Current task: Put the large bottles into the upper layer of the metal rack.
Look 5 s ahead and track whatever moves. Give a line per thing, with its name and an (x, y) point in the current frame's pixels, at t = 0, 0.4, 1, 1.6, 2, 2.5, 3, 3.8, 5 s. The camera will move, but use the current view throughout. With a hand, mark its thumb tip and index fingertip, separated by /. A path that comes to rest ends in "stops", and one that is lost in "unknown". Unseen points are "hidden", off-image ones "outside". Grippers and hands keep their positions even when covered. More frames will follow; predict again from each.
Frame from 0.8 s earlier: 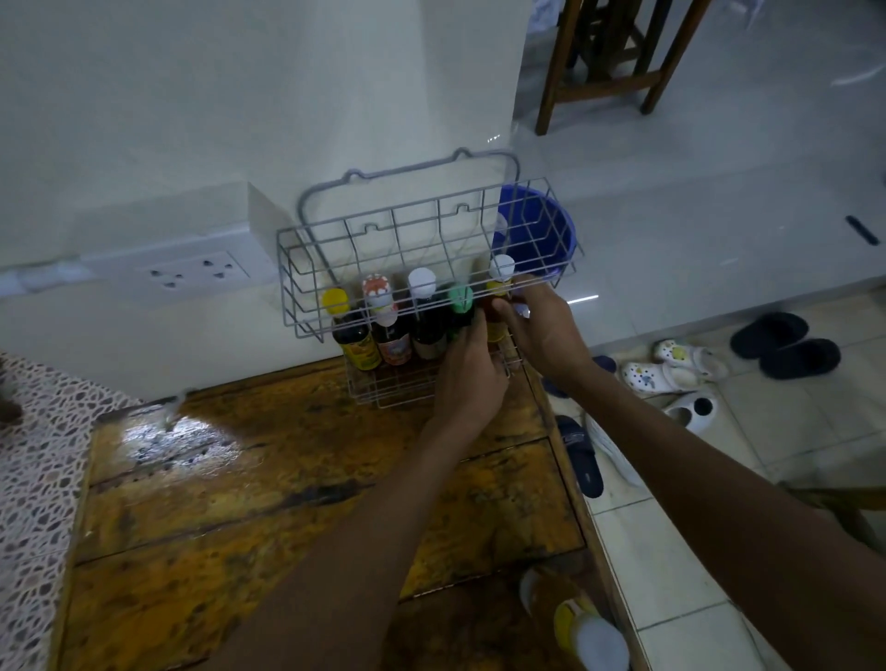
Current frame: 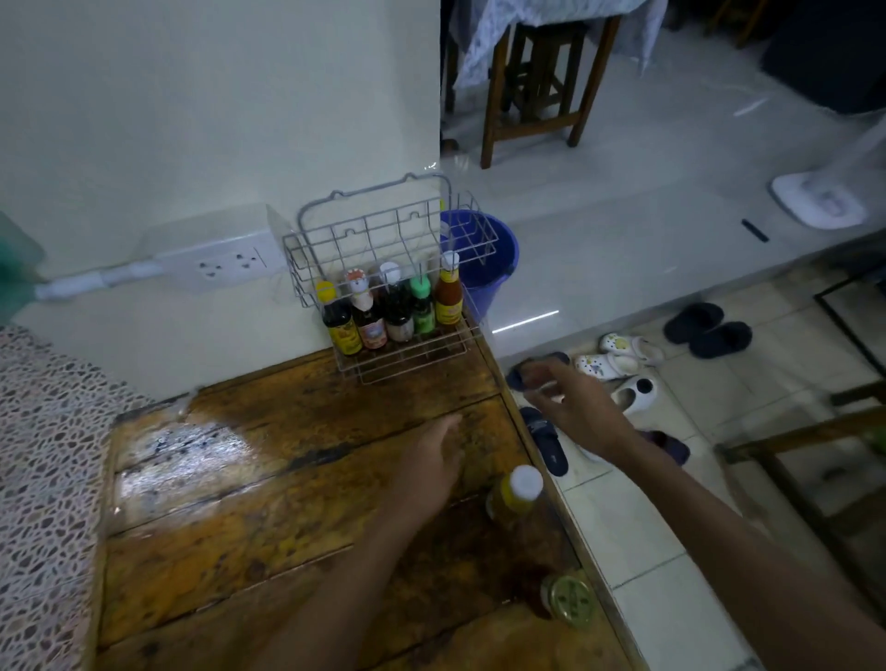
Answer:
large orange sauce bottle with white cap: (512, 495) (511, 496) (393, 248) (294, 197) (281, 194) (278, 196) (280, 220) stops
large red sauce bottle with gold cap: (551, 593) (551, 593) (551, 593) (551, 593) (551, 593) (551, 593) (551, 593) (549, 590) (345, 170)
left hand: (459, 451)/(462, 413) (502, 528)/(507, 474) (409, 297)/(392, 232) (307, 236)/(287, 200) (295, 234)/(266, 201) (298, 241)/(266, 201) (318, 344)/(250, 299) (545, 624)/(560, 578) (333, 162)/(301, 59)
right hand: (529, 397)/(525, 372) (515, 516)/(508, 479) (379, 200)/(388, 188) (280, 180)/(297, 164) (264, 176)/(284, 155) (270, 204)/(287, 157) (374, 255)/(394, 195) (532, 611)/(553, 579) (326, 155)/(349, 131)

